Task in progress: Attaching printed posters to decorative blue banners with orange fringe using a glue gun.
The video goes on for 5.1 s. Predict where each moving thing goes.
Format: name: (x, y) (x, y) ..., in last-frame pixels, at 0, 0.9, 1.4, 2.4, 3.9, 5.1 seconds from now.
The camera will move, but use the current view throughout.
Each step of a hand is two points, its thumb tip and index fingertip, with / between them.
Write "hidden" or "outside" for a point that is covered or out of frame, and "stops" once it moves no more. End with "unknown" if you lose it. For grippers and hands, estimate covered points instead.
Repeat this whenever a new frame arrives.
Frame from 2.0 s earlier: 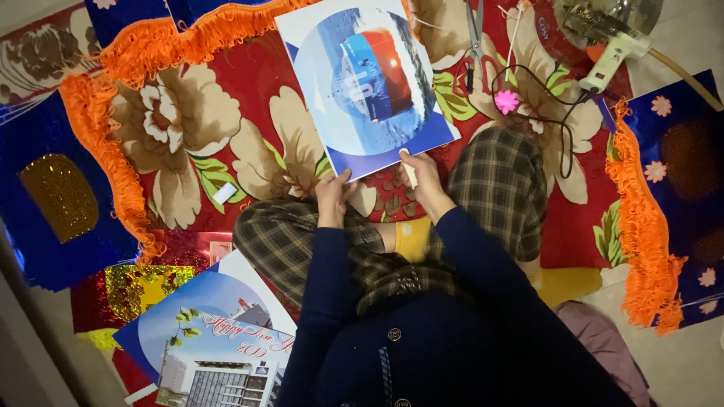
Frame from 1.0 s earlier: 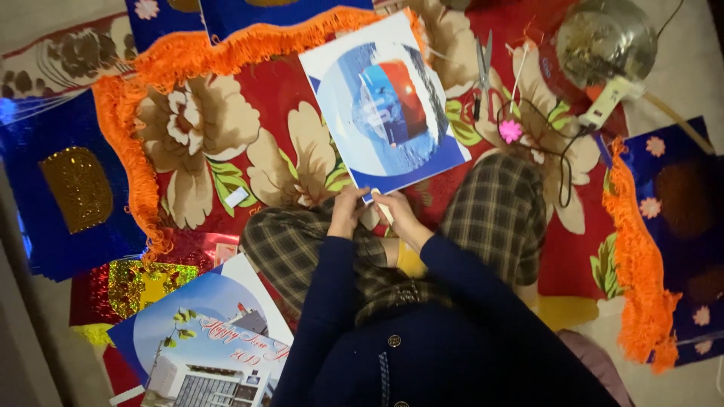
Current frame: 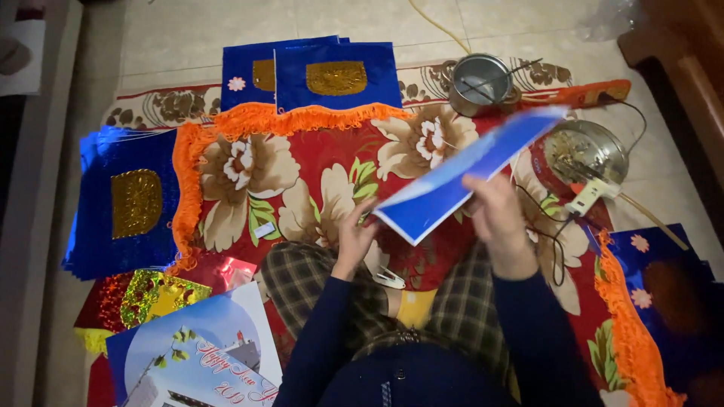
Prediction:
blue foil banner with orange fringe: (428, 215) (390, 204) (388, 202) (396, 200) stops
small white stapler: (388, 278) (388, 278) (389, 276) (428, 264) (427, 262) (395, 280)
left hand: (384, 222)/(376, 198) (374, 260)/(363, 258) (372, 260)/(360, 254) (373, 261)/(362, 253) (376, 262)/(366, 256) (382, 264)/(373, 261)
right hand: (456, 176)/(458, 165) (402, 266)/(401, 247) (385, 301)/(378, 280) (416, 253)/(412, 262) (416, 249)/(420, 260) (382, 265)/(385, 278)

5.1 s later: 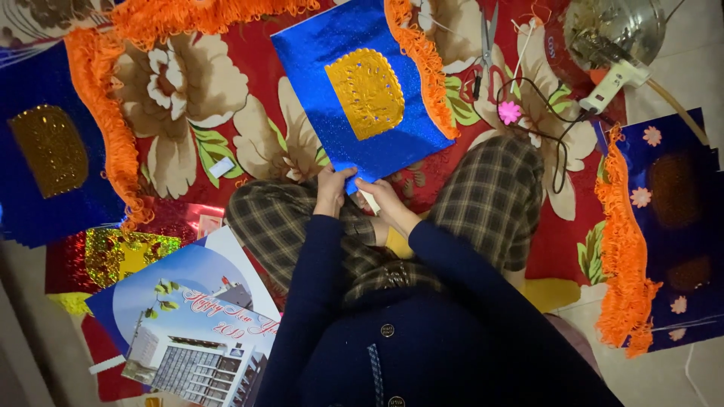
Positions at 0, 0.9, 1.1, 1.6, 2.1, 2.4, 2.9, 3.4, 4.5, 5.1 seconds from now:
blue foil banner with orange fringe: (364, 93) (368, 95) (370, 92) (367, 88) (349, 70) outside outside outside stops
blue foil banner with orange fringe: (51, 149) (51, 149) (51, 149) (51, 149) (51, 149) (51, 149) (51, 149) (51, 149) (35, 119) (54, 137)
small white stapler: (369, 199) (404, 184) stops
left hand: (356, 167)/(346, 164) (352, 168)/(338, 156) (351, 169)/(337, 156) (334, 167)/(314, 137) (240, 136)/(257, 116) (253, 117)/(264, 100) (255, 104)/(271, 87) (254, 95)/(267, 79) (143, 178)/(144, 177) (125, 186)/(123, 181)
right hand: (353, 178)/(359, 191) (389, 141)/(394, 119) (403, 126)/(413, 111) (425, 85)/(434, 86) outside outside outside (344, 11)/(345, 9) (431, 104)/(435, 108) (449, 111)/(451, 117)

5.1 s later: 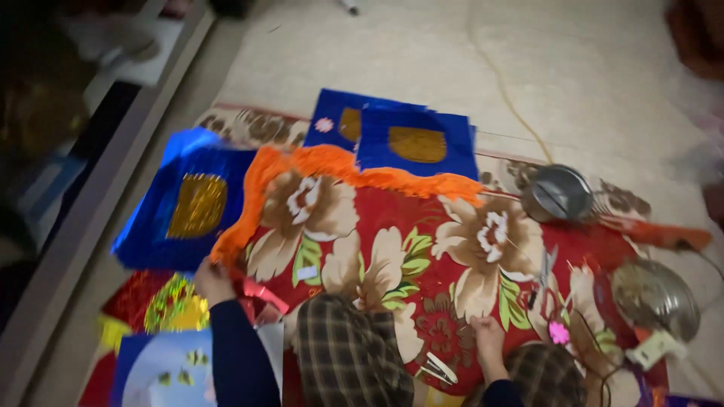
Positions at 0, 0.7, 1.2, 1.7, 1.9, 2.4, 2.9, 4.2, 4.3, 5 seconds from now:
blue foil banner with orange fringe: (199, 206) (318, 198) (428, 238) (415, 266) (418, 273) (421, 266) (425, 263) (425, 253) (423, 250) (410, 261)
New Year poster of a building: (181, 387) (181, 387) (181, 387) (181, 387) (181, 387) (181, 387) (181, 387) (181, 387) (181, 387) outside
left hand: (207, 257)/(209, 252) (389, 248)/(379, 245) (396, 280)/(385, 261) (370, 290)/(364, 285) (370, 285)/(357, 276) (372, 276)/(362, 268) (358, 275)/(348, 263) (355, 264)/(351, 240) (353, 261)/(351, 239) (234, 386)/(213, 385)
right hand: (474, 317)/(475, 323) (384, 275)/(414, 228) (453, 269)/(454, 274) (448, 307)/(454, 315) (448, 334)/(445, 336) (436, 335)/(433, 332) (437, 317)/(436, 306) (433, 318)/(436, 294) (430, 319)/(433, 296) (421, 321)/(420, 305)

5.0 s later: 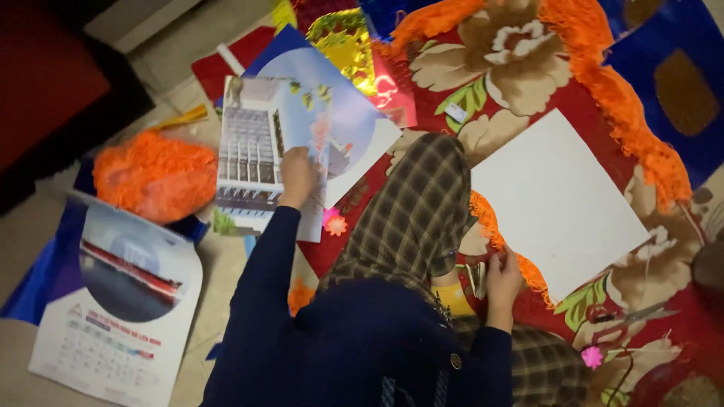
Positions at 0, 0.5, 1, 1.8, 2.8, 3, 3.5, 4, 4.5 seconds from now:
blue foil banner with orange fringe: (554, 206) (554, 206) (554, 206) (554, 206) (554, 206) (554, 206) (548, 237) (543, 237) (529, 239)
New Year poster of a building: (271, 156) (256, 151) (276, 141) outside (654, 216) (655, 215) (644, 210) (633, 205) (610, 206)
left hand: (318, 164)/(305, 150) (315, 169)/(303, 140) (299, 153)/(305, 144) (517, 148)/(508, 92) (485, 163)/(487, 154) (486, 162)/(487, 154) (490, 160)/(492, 152) (486, 157)/(488, 151) (481, 166)/(483, 155)
right hand: (493, 255)/(504, 244) (483, 253)/(490, 244) (482, 253)/(484, 247) (578, 272)/(585, 267) (574, 275)/(595, 273) (574, 274)/(595, 272) (567, 275)/(584, 272) (564, 275)/(581, 273) (554, 275)/(564, 279)

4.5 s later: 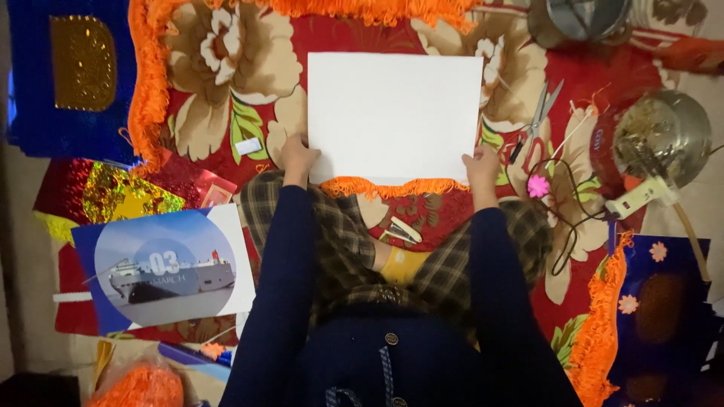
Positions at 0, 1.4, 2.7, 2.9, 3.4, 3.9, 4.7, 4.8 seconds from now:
blue foil banner with orange fringe: (390, 183) (409, 122) (421, 140) (423, 144) (425, 145) (450, 136) stops
New Year poster of a building: (393, 116) (344, 100) (358, 111) (360, 111) (361, 112) (388, 112) stops
small white stapler: (404, 231) (358, 238) (400, 221) (405, 219) (364, 219) (400, 214) (351, 224) (353, 222)
left hand: (317, 153)/(309, 143) (355, 191)/(346, 186) (352, 191)/(346, 187) (353, 192)/(348, 191) (355, 190)/(352, 194) (338, 186)/(332, 186) (342, 194)/(337, 194) (342, 192)/(337, 191)
right hand: (463, 155)/(474, 149) (344, 236)/(355, 224) (398, 196)/(403, 202) (405, 193)/(407, 200) (362, 193)/(361, 199) (400, 189)/(401, 197) (345, 197)/(347, 207) (346, 200)/(348, 207)

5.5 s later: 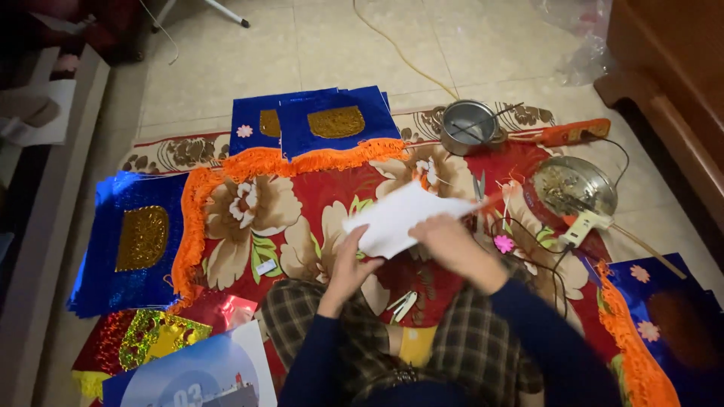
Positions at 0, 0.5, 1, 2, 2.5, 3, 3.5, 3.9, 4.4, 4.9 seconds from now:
blue foil banner with orange fringe: (464, 209) (395, 191) (375, 217) (375, 214) (377, 215) (380, 216) (380, 216) (381, 216) stops
small white stapler: (402, 305) (402, 305) (393, 308) (428, 268) (437, 267) (415, 274) (410, 276) (409, 276) (386, 281) (381, 277)
left hand: (385, 264)/(368, 229) (366, 257)/(364, 257) (359, 264)/(352, 265) (357, 263)/(351, 264) (358, 264)/(352, 263) (362, 264)/(355, 264) (363, 264)/(357, 264) (364, 264)/(357, 264) (370, 264)/(363, 266) (374, 264)/(367, 264)
right hand: (420, 235)/(415, 240) (364, 155)/(353, 127) (392, 321)/(387, 312) (426, 253)/(422, 264) (430, 252)/(432, 262) (406, 261)/(406, 272) (400, 263)/(402, 272) (400, 266)/(401, 274) (377, 271)/(378, 281) (369, 269)/(372, 284)

